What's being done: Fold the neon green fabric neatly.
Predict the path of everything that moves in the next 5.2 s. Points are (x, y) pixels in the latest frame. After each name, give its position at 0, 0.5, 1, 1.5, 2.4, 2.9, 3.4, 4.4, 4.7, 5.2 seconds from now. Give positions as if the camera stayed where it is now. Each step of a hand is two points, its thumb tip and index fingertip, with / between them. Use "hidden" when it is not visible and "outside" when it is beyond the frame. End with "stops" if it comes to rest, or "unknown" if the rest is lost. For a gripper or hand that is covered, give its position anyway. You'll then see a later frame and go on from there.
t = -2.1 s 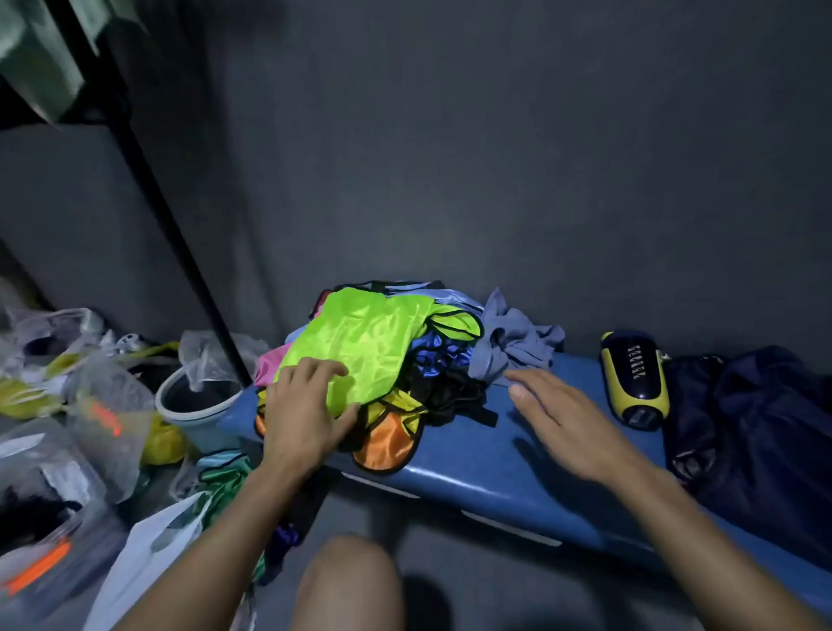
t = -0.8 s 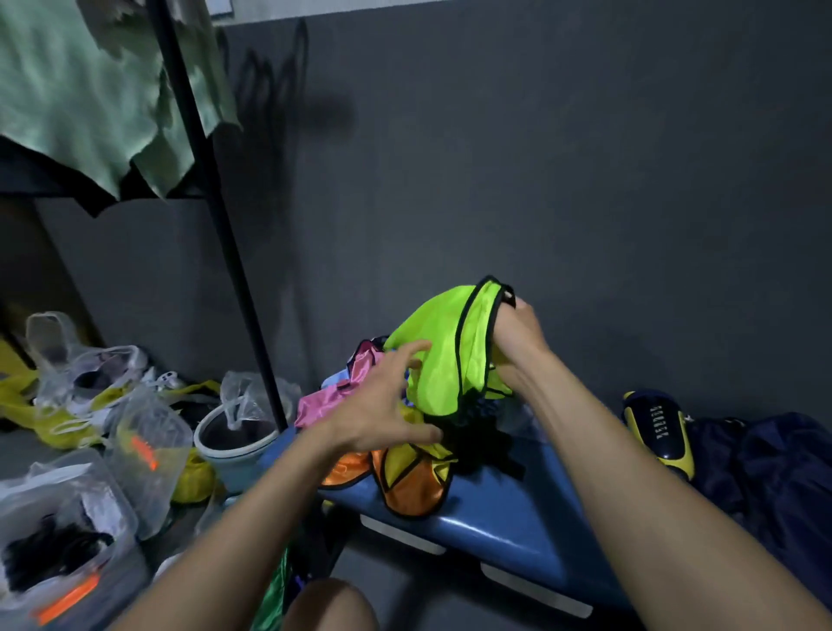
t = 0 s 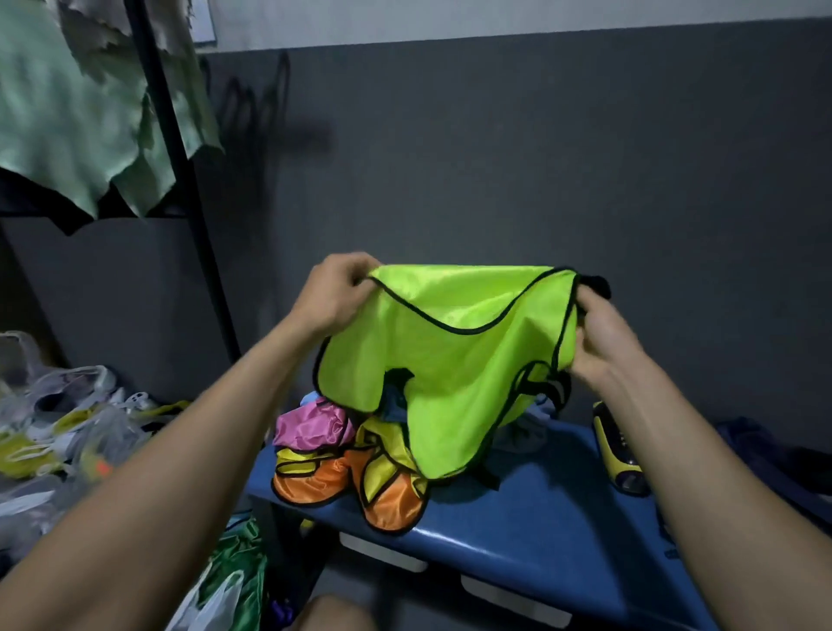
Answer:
neon green sports bib: (455, 358) (541, 337) (532, 368) (532, 374) (537, 404) (487, 412) (496, 433) (590, 339) (588, 301) (560, 298)
left hand: (373, 280)/(388, 279) (507, 316)/(471, 248) (480, 307)/(493, 271) (480, 273)/(495, 266) (527, 337)/(513, 286) (542, 244)/(528, 257) (560, 275)/(548, 279) (429, 298)/(401, 311) (364, 142)/(357, 148) outside
right hand: (555, 287)/(535, 291) (549, 169)/(542, 169) (632, 219)/(647, 199) (622, 249)/(626, 249) (554, 250)/(597, 237) (635, 283)/(645, 283) (549, 285)/(563, 284) (785, 75)/outside outside outside

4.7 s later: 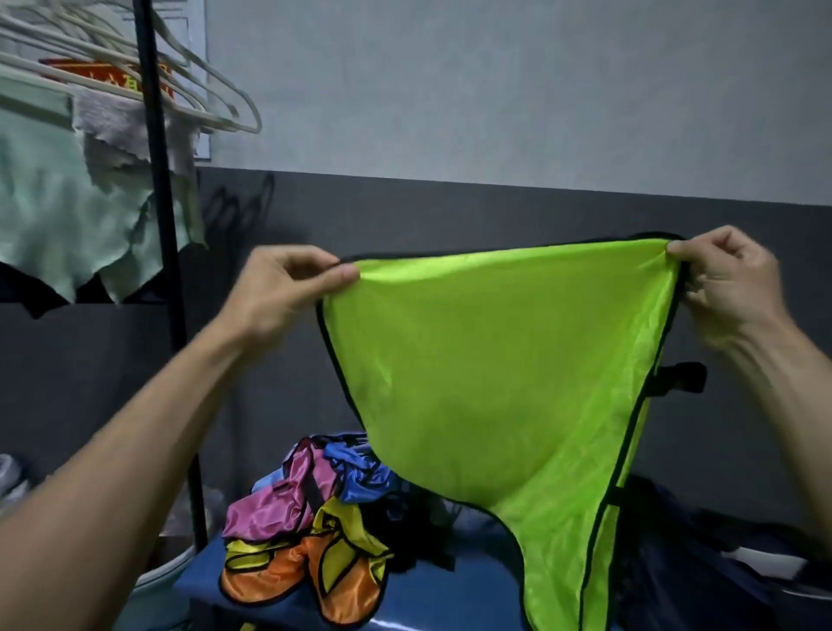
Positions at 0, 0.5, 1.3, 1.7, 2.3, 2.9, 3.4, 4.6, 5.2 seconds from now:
neon green sports bib: (514, 390) (494, 389) (476, 445) (476, 461) (473, 486) (463, 536) (460, 535) (533, 523) (513, 516)
left hand: (354, 275)/(348, 278) (357, 193)/(354, 175) (361, 298)/(357, 284) (355, 318)/(357, 314) (356, 345)/(345, 354) (474, 393)/(468, 405) (460, 389)/(469, 398) (500, 476)/(485, 430) (489, 450)/(482, 440)
right hand: (666, 245)/(701, 253) (728, 227)/(772, 231) (672, 340)/(647, 318) (647, 349)/(628, 332) (604, 377)/(604, 384) (481, 394)/(485, 402) (452, 403)/(474, 398) (544, 375)/(535, 365) (555, 363)/(552, 356)

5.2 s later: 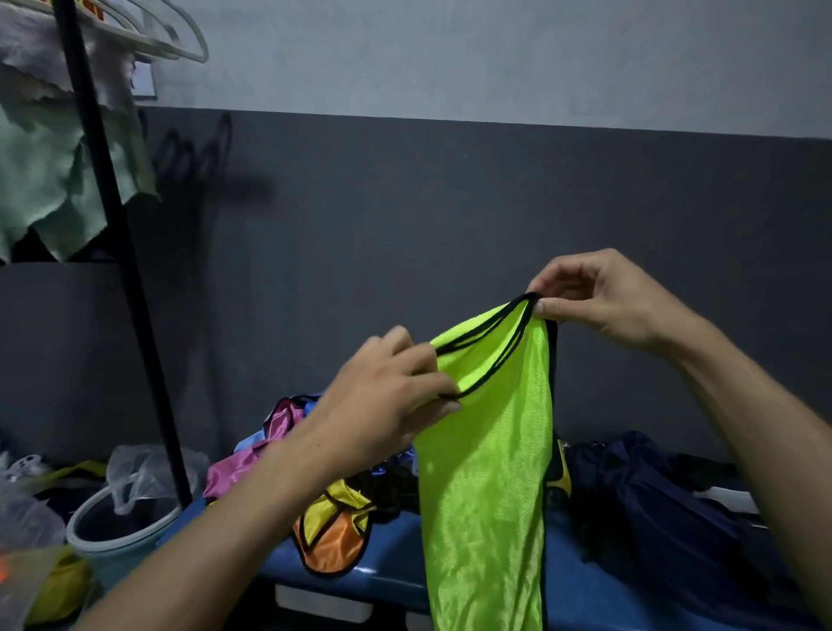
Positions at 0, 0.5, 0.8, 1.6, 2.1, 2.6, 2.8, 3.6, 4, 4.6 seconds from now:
neon green sports bib: (487, 468) (465, 459) (462, 457) (473, 447) (495, 451) (500, 454) (505, 459) (490, 461) (492, 462) (497, 454)
left hand: (462, 402)/(456, 393) (408, 315)/(406, 323) (409, 338)/(412, 319) (395, 336)/(395, 318) (400, 380)/(379, 379) (397, 401)/(365, 390) (414, 408)/(381, 406) (403, 396)/(396, 393) (387, 377)/(370, 376) (390, 370)/(391, 341)
right hand: (534, 311)/(531, 303) (529, 319)/(520, 313) (509, 310)/(509, 312) (509, 293)/(504, 296) (504, 307)/(500, 302) (499, 310)/(496, 306) (505, 318)/(503, 314) (501, 323)/(500, 321) (508, 324)/(506, 321) (516, 320)/(512, 313)

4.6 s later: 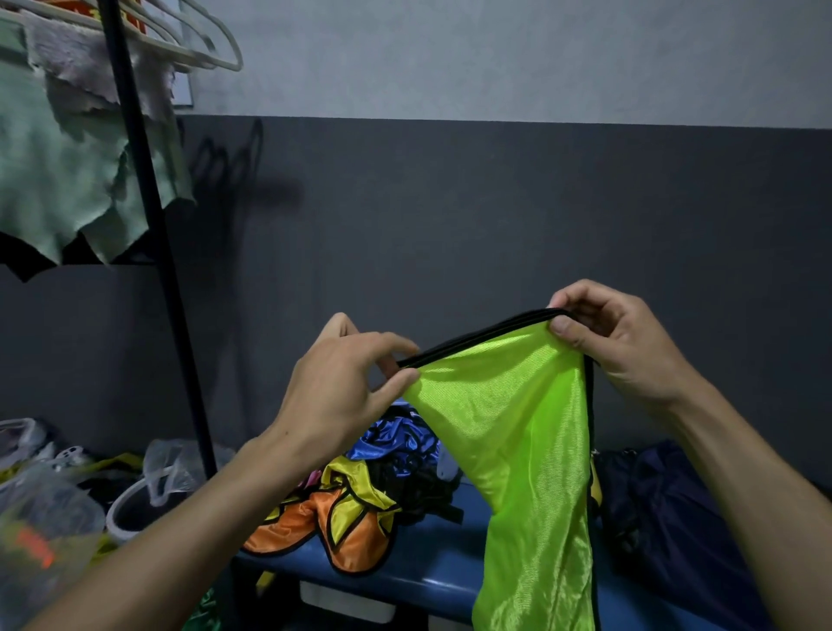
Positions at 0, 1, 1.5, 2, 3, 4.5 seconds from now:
neon green sports bib: (533, 462) (460, 479) (402, 504) (388, 467) (420, 534) (394, 520)
left hand: (422, 373)/(423, 344) (497, 323)/(486, 318) (458, 325)/(436, 331) (410, 292)/(395, 297) (303, 414)/(295, 428) (547, 530)/(550, 514)
right hand: (552, 324)/(547, 317) (472, 328)/(475, 324) (463, 434)/(464, 423) (451, 551)/(444, 523) (530, 528)/(562, 529) (570, 530)/(569, 505)

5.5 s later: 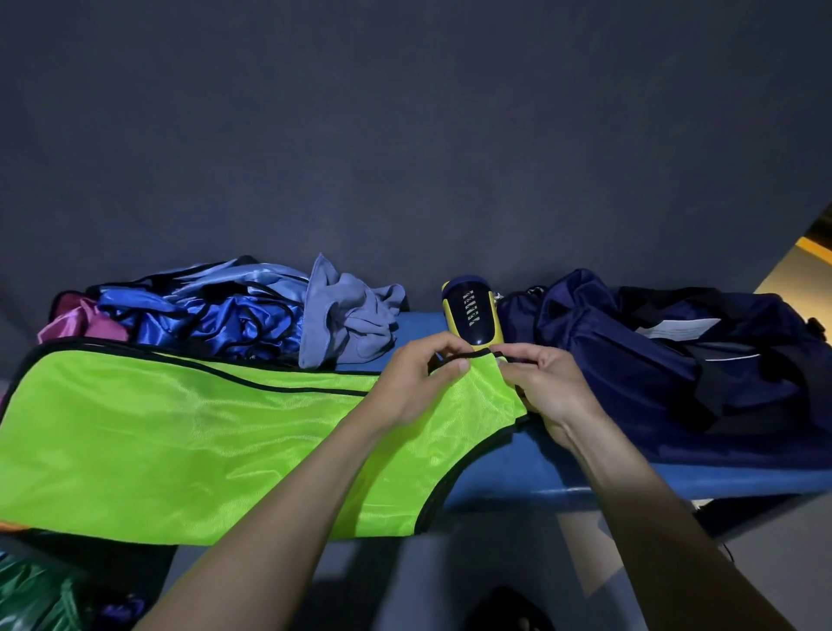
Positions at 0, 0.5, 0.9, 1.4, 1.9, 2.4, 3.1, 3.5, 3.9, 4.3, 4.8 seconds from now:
neon green sports bib: (234, 449) (235, 447) (246, 462) (337, 482) (353, 473) (390, 460) (361, 467) (381, 469) (403, 457) (411, 452) (411, 449)
left hand: (467, 363)/(471, 361) (477, 364)/(474, 358) (427, 379)/(427, 360) (336, 418)/(328, 410) (339, 429)/(325, 415) (301, 474)/(293, 441) (181, 521)/(161, 516) (184, 534)/(161, 525) (188, 581)/(178, 557) (197, 569)/(198, 545) (211, 547)/(215, 485)
right hand: (490, 365)/(488, 351) (480, 353)/(481, 336) (517, 358)/(509, 337) (531, 359)/(518, 341) (550, 344)/(536, 327) (565, 295)/(555, 280) (551, 262)/(545, 247) (564, 272)/(558, 261) (561, 272)/(556, 257) (556, 268)/(551, 255) (548, 264)/(547, 250)

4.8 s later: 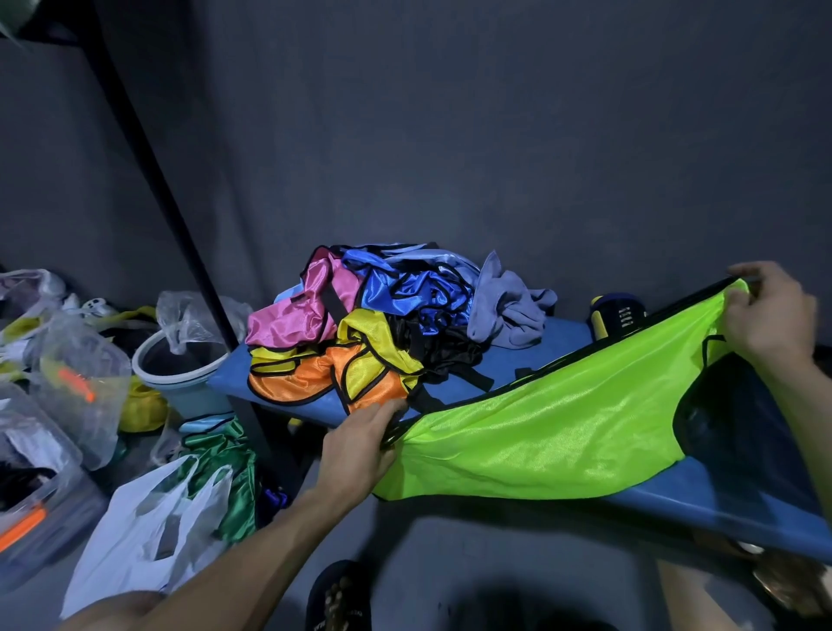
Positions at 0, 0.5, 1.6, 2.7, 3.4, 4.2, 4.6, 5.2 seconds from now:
neon green sports bib: (566, 424) (567, 426) (520, 383) (601, 402) stops
left hand: (390, 452)/(404, 407) (390, 449)/(404, 423) (389, 336)/(371, 330) (452, 393)/(470, 374) (460, 389)/(455, 377) (459, 359)/(460, 350) (456, 363)/(459, 339) (443, 353)/(435, 353)
right hand: (733, 292)/(732, 279) (740, 292)/(739, 277) (806, 349)/(799, 325) (796, 295)/(784, 279) (781, 290)/(766, 273) stops

